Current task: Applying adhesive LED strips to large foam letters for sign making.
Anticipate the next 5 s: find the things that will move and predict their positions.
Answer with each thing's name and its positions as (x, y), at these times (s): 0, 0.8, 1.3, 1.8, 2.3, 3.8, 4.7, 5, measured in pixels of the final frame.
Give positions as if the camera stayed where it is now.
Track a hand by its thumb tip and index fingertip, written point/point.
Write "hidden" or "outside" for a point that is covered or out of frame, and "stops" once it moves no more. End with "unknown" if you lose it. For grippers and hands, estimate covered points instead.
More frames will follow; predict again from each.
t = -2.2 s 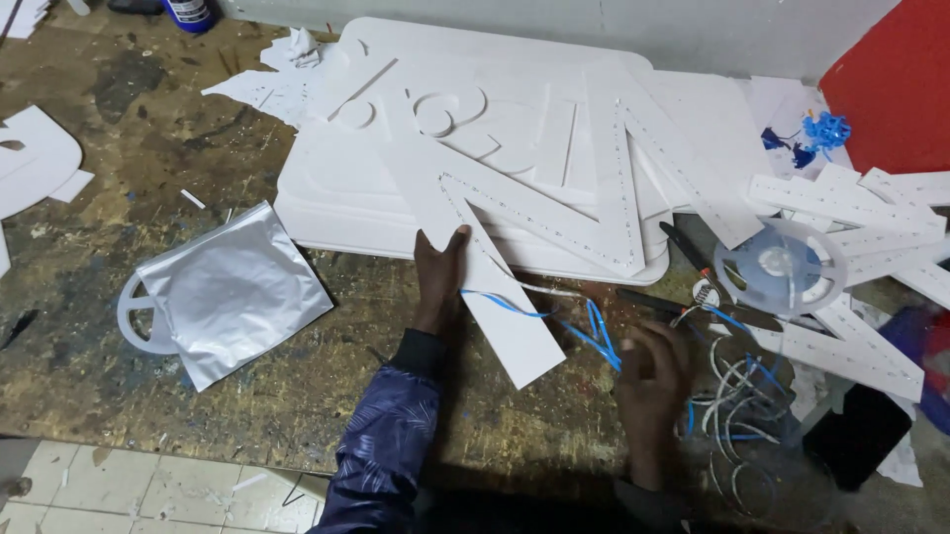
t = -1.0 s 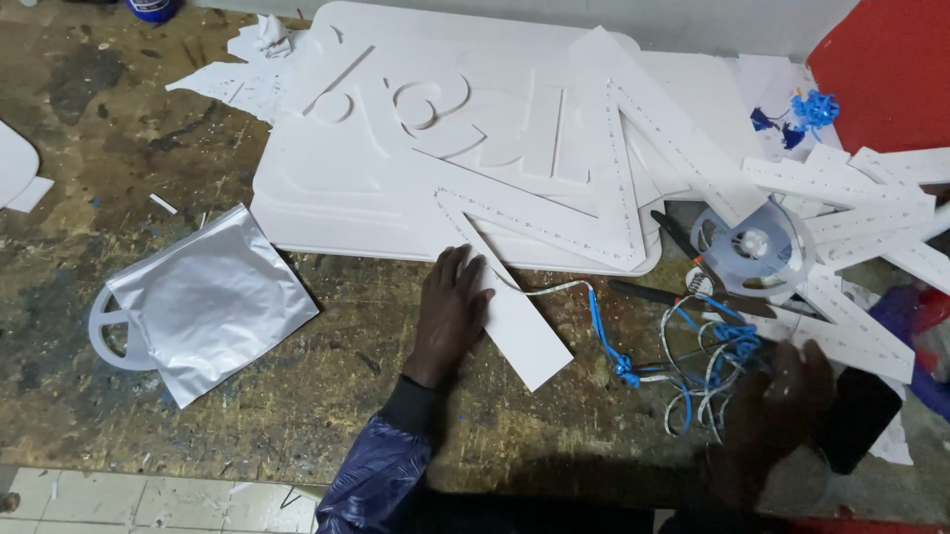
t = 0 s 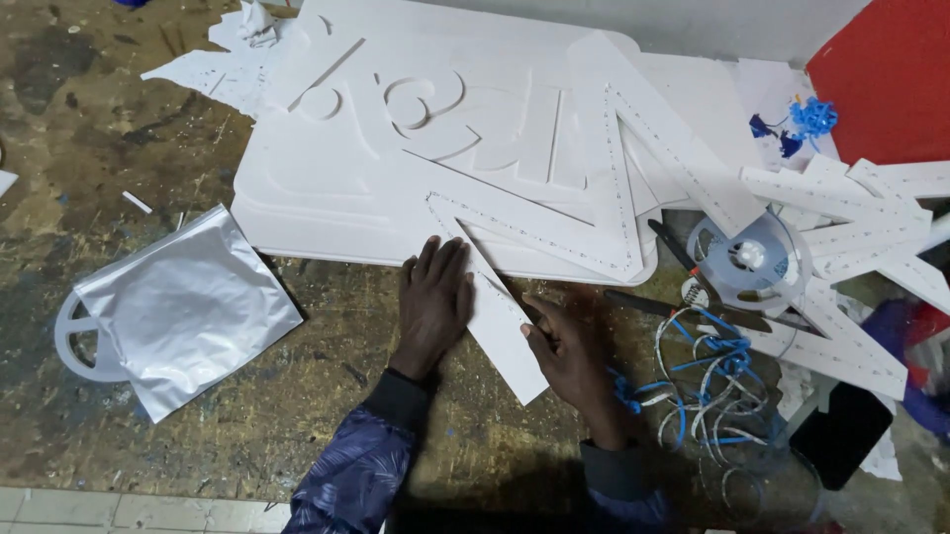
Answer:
left hand: (471, 279)/(468, 248) (468, 270)/(466, 243) (470, 271)/(468, 245) (469, 268)/(467, 242) (494, 306)/(491, 271) (467, 274)/(450, 228) (467, 275)/(456, 235) (467, 276)/(457, 236)
right hand: (527, 329)/(525, 299) (524, 340)/(515, 325) (536, 352)/(524, 336) (542, 350)/(526, 331) (539, 354)/(522, 334) (531, 358)/(520, 336) (539, 360)/(522, 339) (536, 361)/(520, 344)

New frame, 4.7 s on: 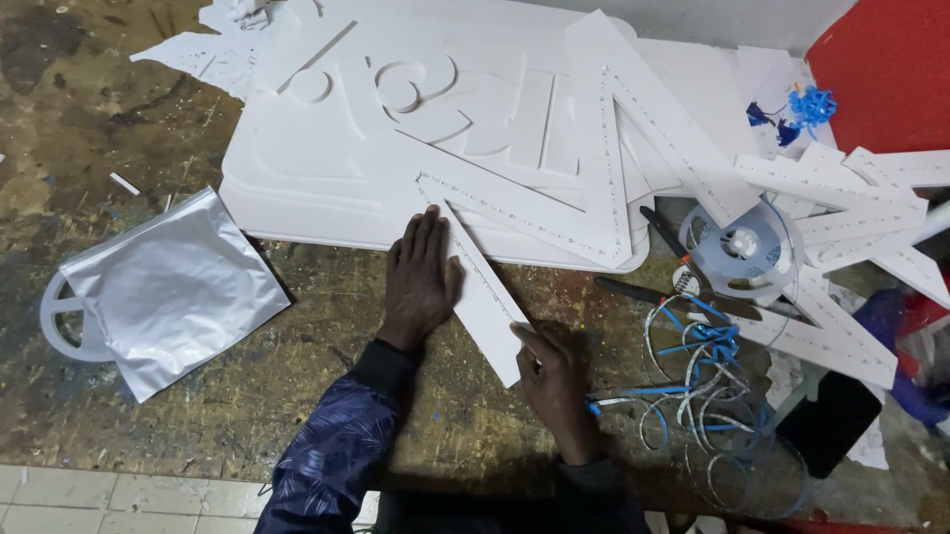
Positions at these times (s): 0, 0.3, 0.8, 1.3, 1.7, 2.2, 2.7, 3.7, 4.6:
large white foam letter M: (598, 234) (598, 234) (598, 234) (598, 234) (603, 238) (605, 240) (611, 238) (570, 221) (471, 209)
left hand: (456, 260)/(445, 220) (456, 261)/(446, 220) (456, 261)/(447, 220) (518, 354)/(512, 312) (520, 357)/(513, 311) (521, 357)/(512, 312) (529, 370)/(532, 330) (561, 424)/(585, 351) (572, 324)/(569, 309)
right hand: (526, 346)/(509, 324) (522, 347)/(506, 330) (525, 349)/(508, 327) (525, 348)/(509, 331) (552, 365)/(546, 341) (555, 377)/(537, 348) (554, 370)/(534, 353) (590, 390)/(581, 367) (605, 340)/(600, 327)

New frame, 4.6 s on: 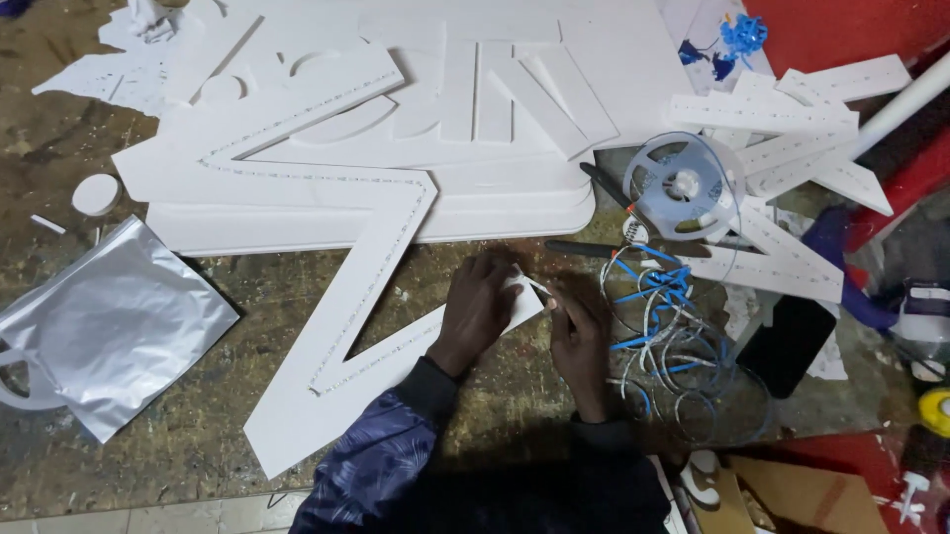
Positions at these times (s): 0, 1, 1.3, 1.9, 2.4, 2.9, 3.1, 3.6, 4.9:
left hand: (524, 291)/(519, 277) (521, 291)/(520, 264) (507, 284)/(516, 268) (516, 281)/(513, 276) (519, 280)/(518, 276) (517, 273)/(518, 271) (506, 277)/(513, 272) (514, 277)/(514, 275) (516, 276)/(514, 271)
right hand: (554, 301)/(547, 289) (571, 279)/(563, 268) (550, 280)/(542, 255) (533, 273)/(528, 265) (532, 274)/(526, 273) (530, 282)/(527, 281) (530, 285)/(526, 282) (531, 287)/(522, 284) (527, 300)/(520, 275)

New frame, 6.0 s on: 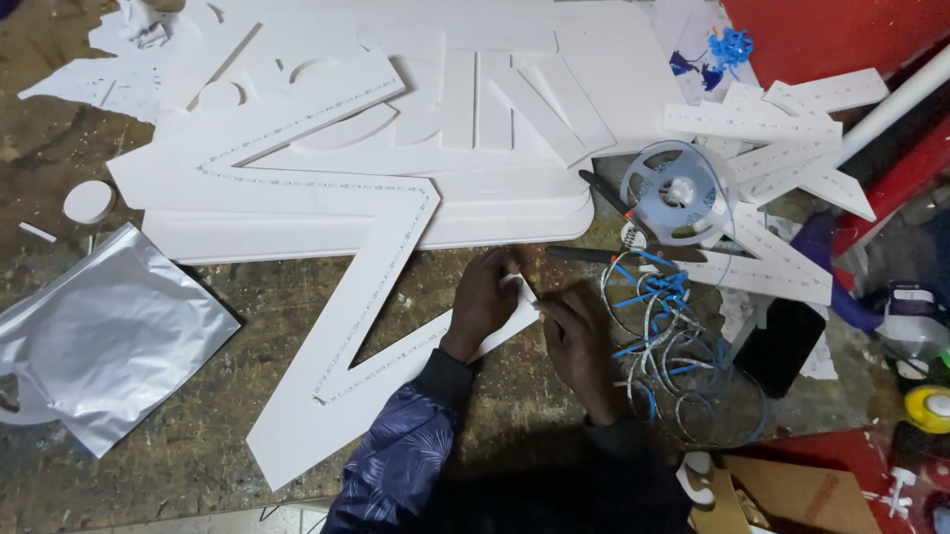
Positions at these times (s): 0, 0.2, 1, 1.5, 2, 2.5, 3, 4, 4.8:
LED strip with blue peel-off backing: (656, 329) (657, 328) (648, 341) (664, 344) (662, 337) (664, 335) (671, 346) (666, 351) (643, 339)
left hand: (519, 280)/(513, 273) (518, 280)/(513, 278) (524, 279)/(521, 274) (526, 279)/(523, 275) (522, 277)/(515, 278) (524, 278)/(518, 277) (544, 296)/(537, 269) (536, 345)/(544, 326) (525, 344)/(537, 332)
right hand: (544, 311)/(531, 306) (546, 314)/(539, 302) (672, 319)/(678, 310) (540, 304)/(535, 301) (536, 305)/(531, 301) (537, 314)/(533, 309) (543, 329)/(539, 311) (559, 331)/(550, 325) (531, 308)/(529, 310)

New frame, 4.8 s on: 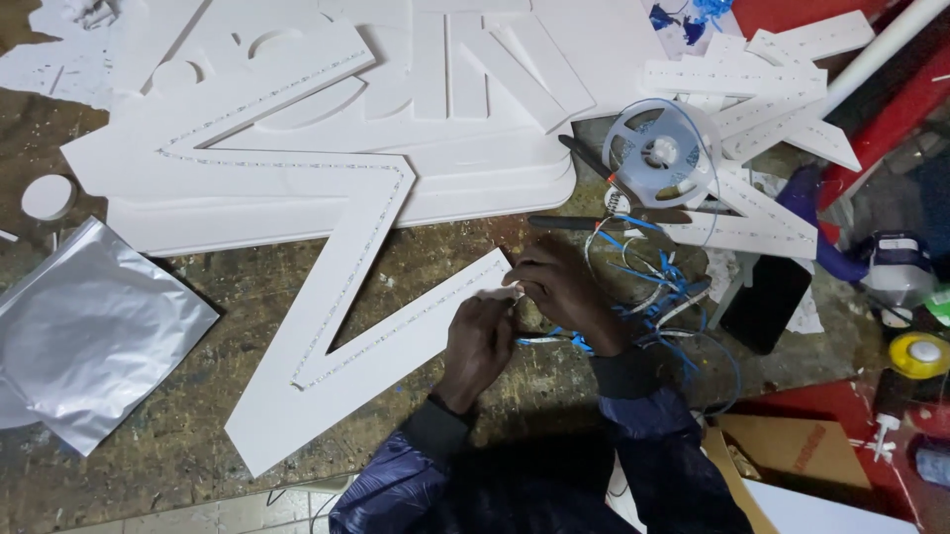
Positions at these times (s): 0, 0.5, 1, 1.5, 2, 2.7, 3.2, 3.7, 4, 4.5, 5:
large white foam letter M: (383, 178) (383, 178) (383, 178) (383, 178) (383, 178) (383, 178) (383, 178) (383, 178) (382, 181) (393, 167) (525, 117)
LED strip with blue peel-off backing: (623, 307) (627, 305) (624, 304) (620, 301) (617, 302) (622, 301) (617, 308) (536, 343) (481, 371) (474, 375) (460, 346)
left hand: (506, 320)/(518, 306) (514, 319)/(516, 307) (502, 300)/(494, 312) (501, 293)/(488, 307) (502, 295)/(490, 310) (499, 295)/(487, 302) (494, 310)/(489, 304) (405, 323)/(405, 316) (364, 318)/(366, 317) (359, 320)/(360, 321) (200, 263)/(209, 265)
right hand: (510, 283)/(509, 285) (519, 279)/(511, 283) (514, 287)/(513, 284) (505, 285)/(510, 276) (508, 284)/(507, 278) (511, 289)/(508, 286) (511, 289)/(513, 284) (515, 287)/(516, 288) (497, 326)/(476, 281) (472, 342)/(453, 280) (536, 285)/(533, 229)

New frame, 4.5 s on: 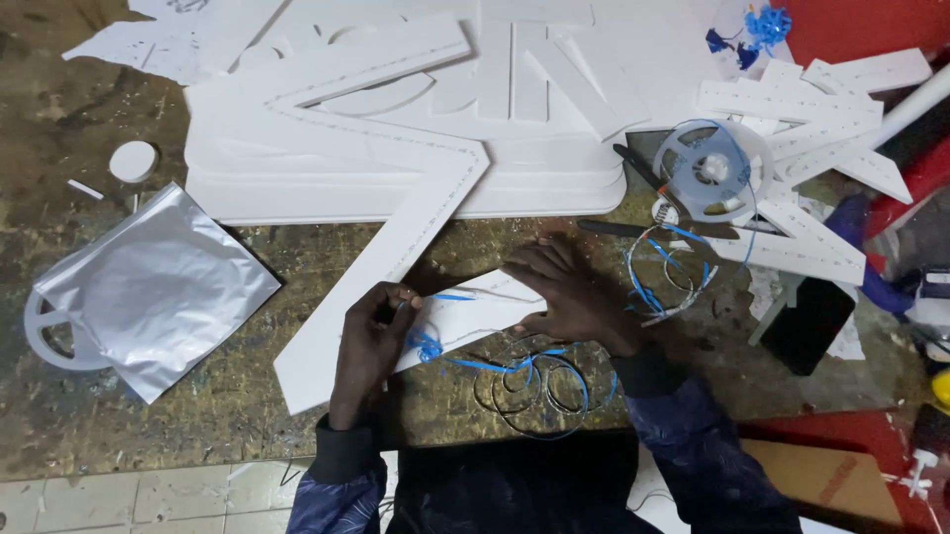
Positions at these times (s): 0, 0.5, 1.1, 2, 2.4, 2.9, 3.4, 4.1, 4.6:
large white foam letter M: (457, 159) (585, 122) (575, 131) (565, 136) stops
LED strip with blue peel-off backing: (520, 363) (504, 336) (513, 344) (519, 347) (513, 348) (513, 348) (512, 349) (509, 353) (500, 362)
left hand: (417, 298)/(415, 300) (274, 231)/(281, 234) (510, 296)/(494, 285) (492, 280)/(484, 279) (474, 281)/(467, 278) stops
right hand: (516, 333)/(504, 271) (580, 285)/(584, 230) (560, 298)/(564, 250) (587, 283)/(584, 277) (592, 286)/(582, 287) (593, 286)/(580, 287) (586, 284)/(574, 281) (564, 317)/(548, 288) (521, 328)/(518, 294)

